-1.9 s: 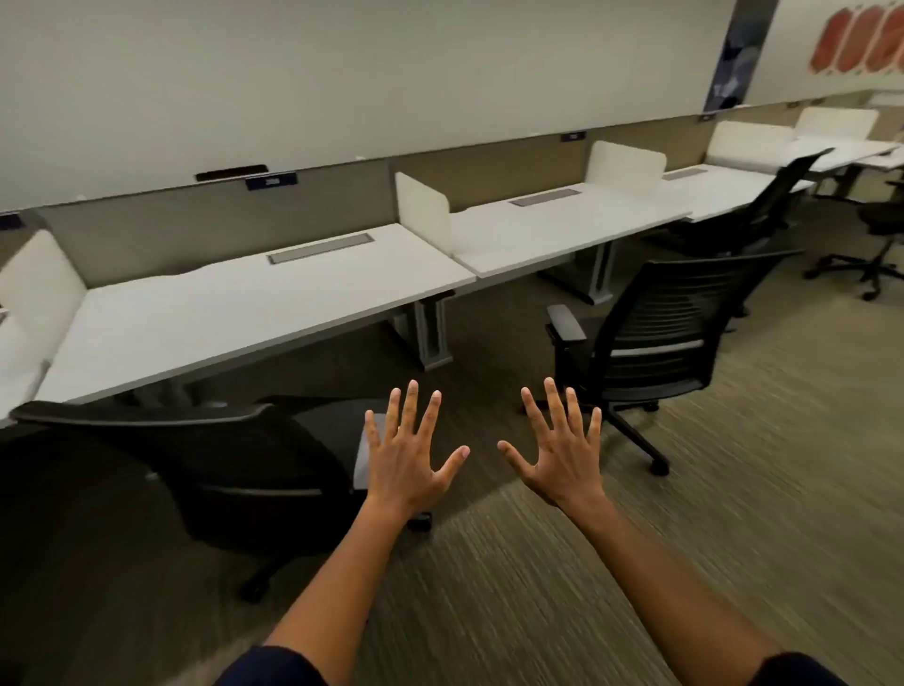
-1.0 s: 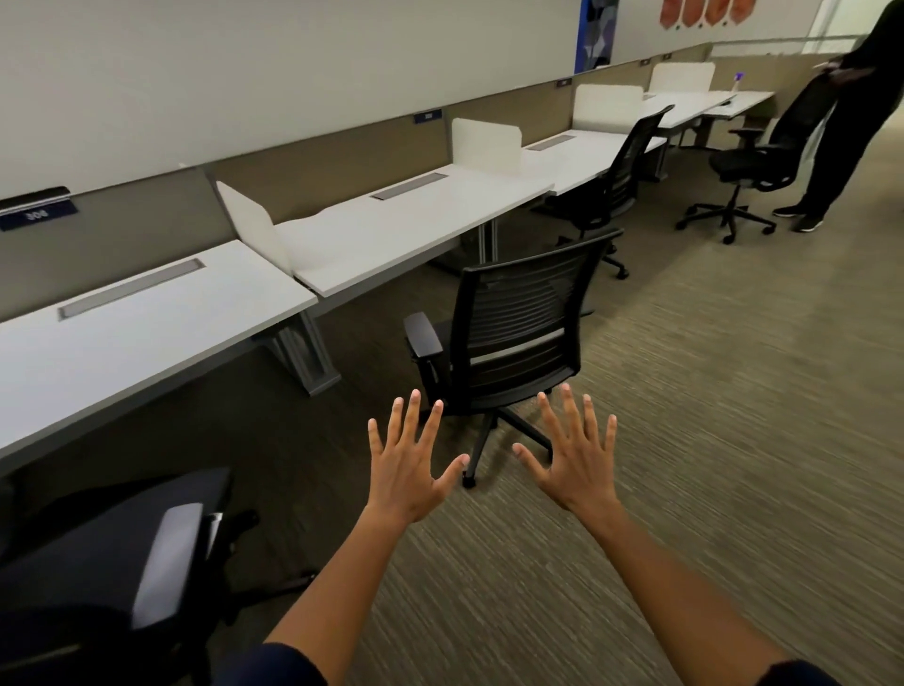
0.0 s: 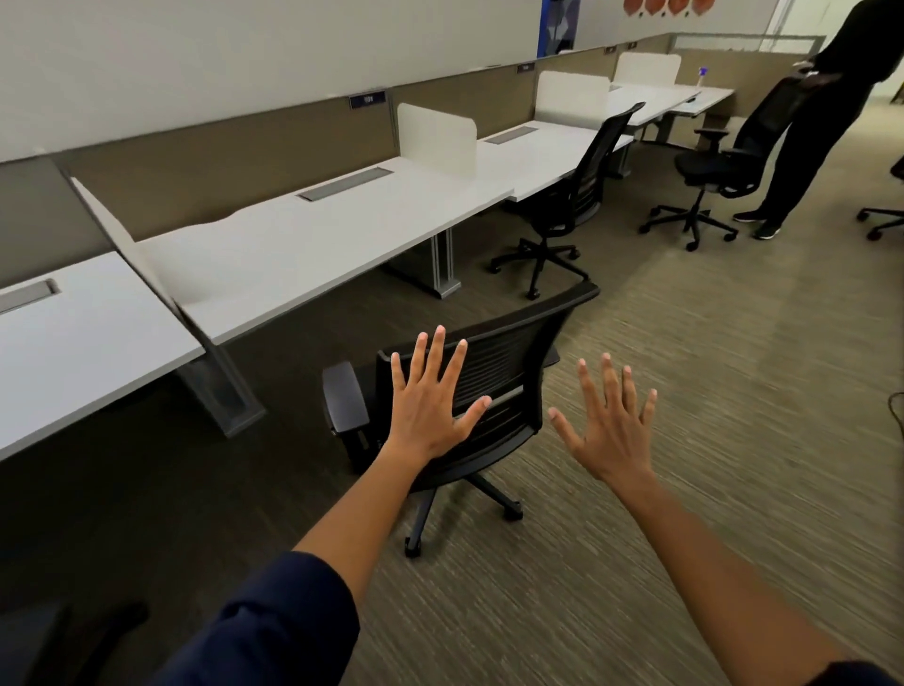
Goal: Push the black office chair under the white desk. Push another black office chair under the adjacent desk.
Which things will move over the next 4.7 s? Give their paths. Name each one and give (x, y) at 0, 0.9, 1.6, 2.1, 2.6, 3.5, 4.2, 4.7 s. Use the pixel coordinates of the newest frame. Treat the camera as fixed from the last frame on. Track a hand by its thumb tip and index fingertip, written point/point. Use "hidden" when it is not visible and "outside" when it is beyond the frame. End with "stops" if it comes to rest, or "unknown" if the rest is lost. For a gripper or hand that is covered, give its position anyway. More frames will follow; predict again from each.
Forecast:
black mesh-back office chair: (459, 410) (462, 400) (446, 364) (439, 332) (440, 311) (385, 320) stops
left hand: (485, 396)/(459, 341) (476, 304)/(439, 342) (453, 256)/(429, 288) (428, 222)/(408, 249) (432, 196)/(417, 219) (412, 217)/(382, 206) (252, 430)/(182, 446) outside
right hand: (555, 410)/(585, 364) (549, 277)/(567, 297) (512, 240)/(526, 261) (486, 211)/(498, 230) (484, 185)/(493, 201) (424, 199)/(413, 188) (279, 381)/(246, 356) (17, 647)/outside

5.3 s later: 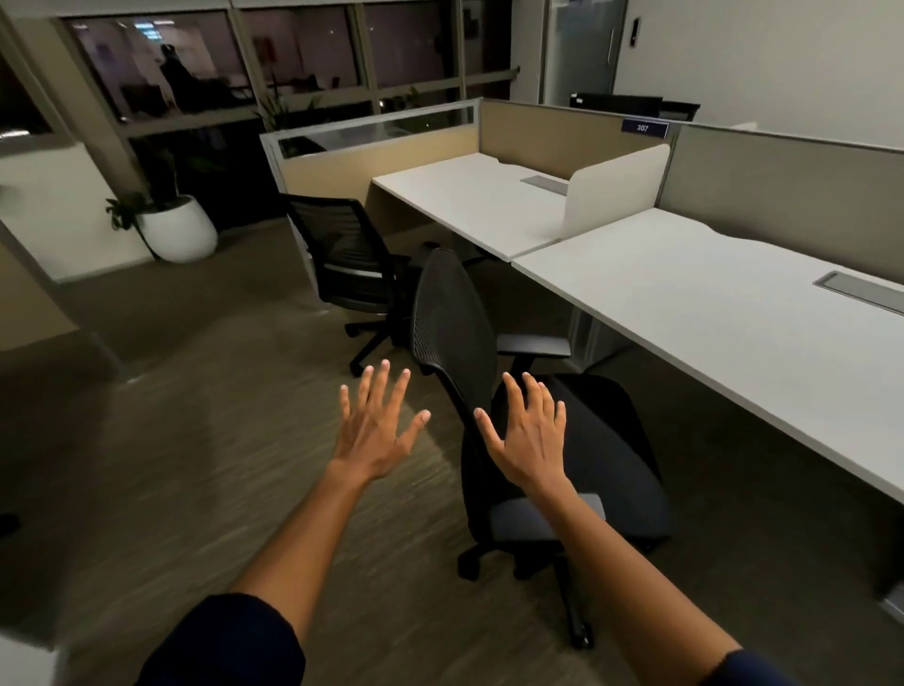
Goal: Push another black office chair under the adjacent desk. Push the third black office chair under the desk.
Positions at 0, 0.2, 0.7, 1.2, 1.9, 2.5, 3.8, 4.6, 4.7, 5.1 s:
black mesh-back office chair: (530, 438) (530, 438) (530, 438) (533, 448) (580, 457) (633, 438) (640, 411) stops
black mesh-back office chair: (364, 269) (364, 269) (364, 269) (364, 269) (364, 269) (364, 269) (364, 269) (364, 269) (364, 269) (338, 242)
left hand: (422, 411)/(401, 369) (401, 351)/(387, 319) (419, 290)/(428, 265) (442, 282)/(462, 270) (509, 291)/(528, 285) (601, 290)/(612, 278) (365, 240)/(362, 220) (286, 200)/(283, 185) (288, 190)/(285, 176) (303, 193)/(306, 194)
right hand: (479, 411)/(509, 377) (438, 356)/(471, 329) (392, 303)/(434, 293) (425, 306)/(470, 313) (524, 320)/(565, 323) (640, 309)/(678, 305) (384, 228)/(404, 213) (306, 189)/(323, 179) (306, 182)/(325, 174) (320, 188)/(339, 183)

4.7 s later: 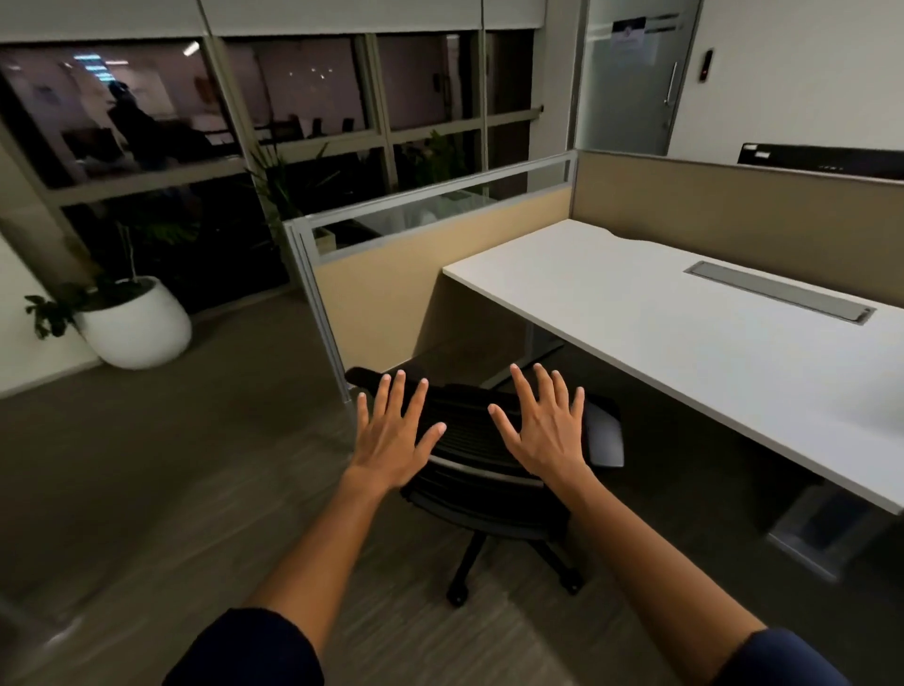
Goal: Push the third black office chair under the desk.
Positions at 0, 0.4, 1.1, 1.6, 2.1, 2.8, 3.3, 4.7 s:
black mesh-back office chair: (480, 460) (482, 454) (467, 448) (477, 440) (511, 421) (562, 410) (565, 412) (579, 403)
left hand: (439, 420)/(419, 375) (436, 386)/(426, 374) (418, 378)/(400, 382) (427, 362)/(404, 371) (485, 338)/(458, 348) (562, 314)/(538, 324) (550, 306)/(526, 316) (535, 276)/(535, 280)
right hand: (495, 404)/(518, 366) (487, 385)/(515, 360) (463, 379)/(500, 402) (484, 365)/(506, 397) (547, 342)/(562, 371) (612, 315)/(633, 336) (617, 318)/(630, 346) (573, 288)/(604, 291)

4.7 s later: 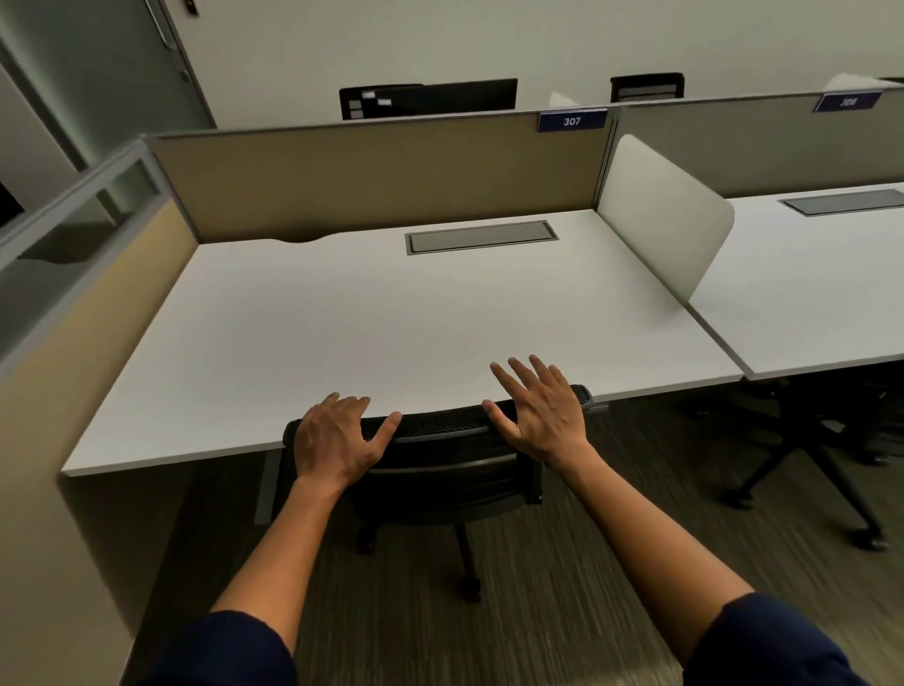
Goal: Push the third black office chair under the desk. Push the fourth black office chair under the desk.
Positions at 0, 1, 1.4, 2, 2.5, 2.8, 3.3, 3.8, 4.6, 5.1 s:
black mesh-back office chair: (833, 410) (833, 410) (833, 410) (833, 410) (833, 410) (833, 410) (833, 410) (833, 410) outside outside
black mesh-back office chair: (445, 464) (560, 454) stops
left hand: (396, 415)/(364, 407) (455, 471)/(412, 413) (526, 608)/(479, 528) outside/(789, 685) outside outside outside outside outside outside
right hand: (486, 399)/(498, 365) (513, 451)/(524, 392) (597, 585)/(619, 507) outside outside outside outside outside outside outside

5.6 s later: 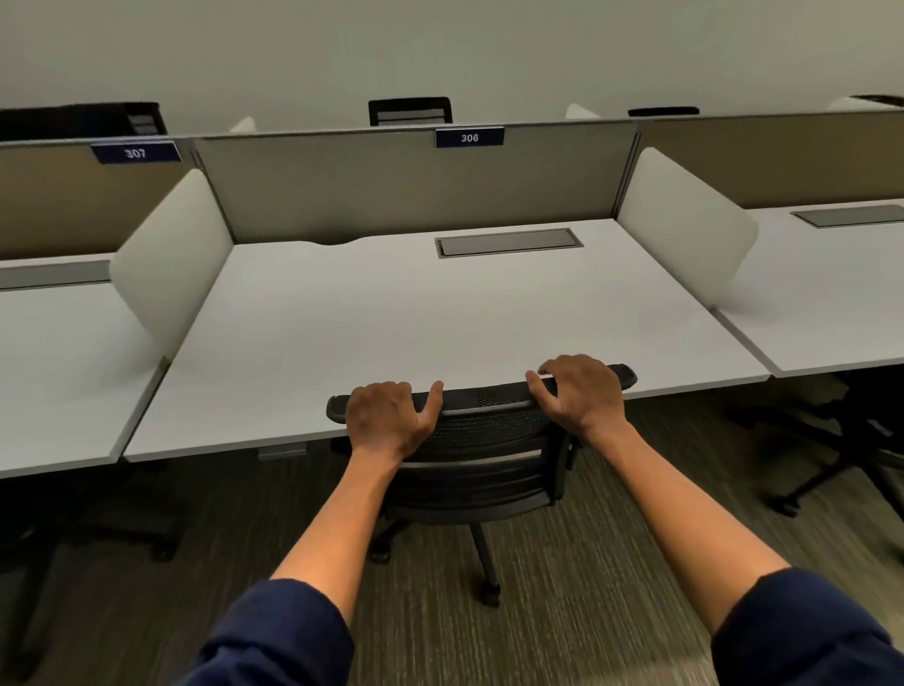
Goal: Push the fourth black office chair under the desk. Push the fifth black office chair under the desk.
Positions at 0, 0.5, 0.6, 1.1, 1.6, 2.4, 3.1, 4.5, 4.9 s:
black mesh-back office chair: (873, 417) (873, 417) (873, 417) (873, 417) (873, 417) (873, 417) (873, 417) outside outside
black mesh-back office chair: (469, 455) (476, 453) (565, 450) stops
left hand: (440, 383)/(402, 422) (460, 377)/(422, 370) (464, 382)/(422, 358) (508, 519)/(473, 450) outside/(587, 677) outside outside outside outside
right hand: (529, 370)/(548, 380) (549, 359)/(557, 333) (547, 363)/(559, 332) (560, 513)/(578, 449) outside/(736, 674) outside outside outside outside

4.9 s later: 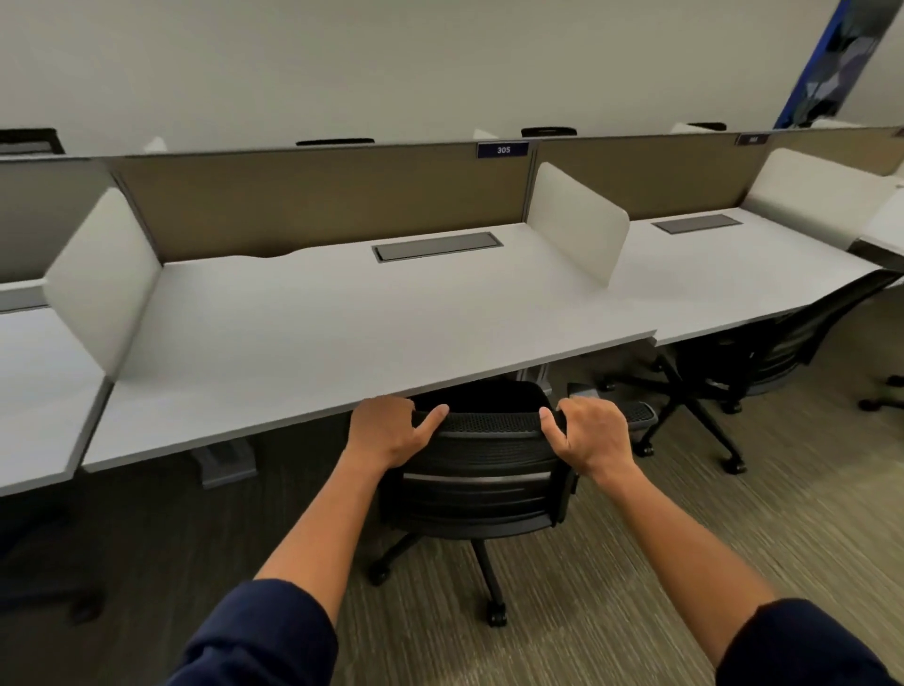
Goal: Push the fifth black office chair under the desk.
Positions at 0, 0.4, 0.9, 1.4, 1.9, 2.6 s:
black mesh-back office chair: (477, 470) (481, 521) (493, 518) (510, 460) (494, 413) (468, 385)
left hand: (447, 408)/(402, 437) (458, 447)/(407, 487) (453, 443)/(410, 490) (453, 400)/(423, 444) (415, 362)/(403, 396) (392, 338)/(380, 370)
right hand: (544, 409)/(574, 434) (569, 439)/(591, 458) (570, 424)/(587, 439) (560, 379)/(575, 396) (521, 345)/(534, 363) (493, 325)/(496, 320)

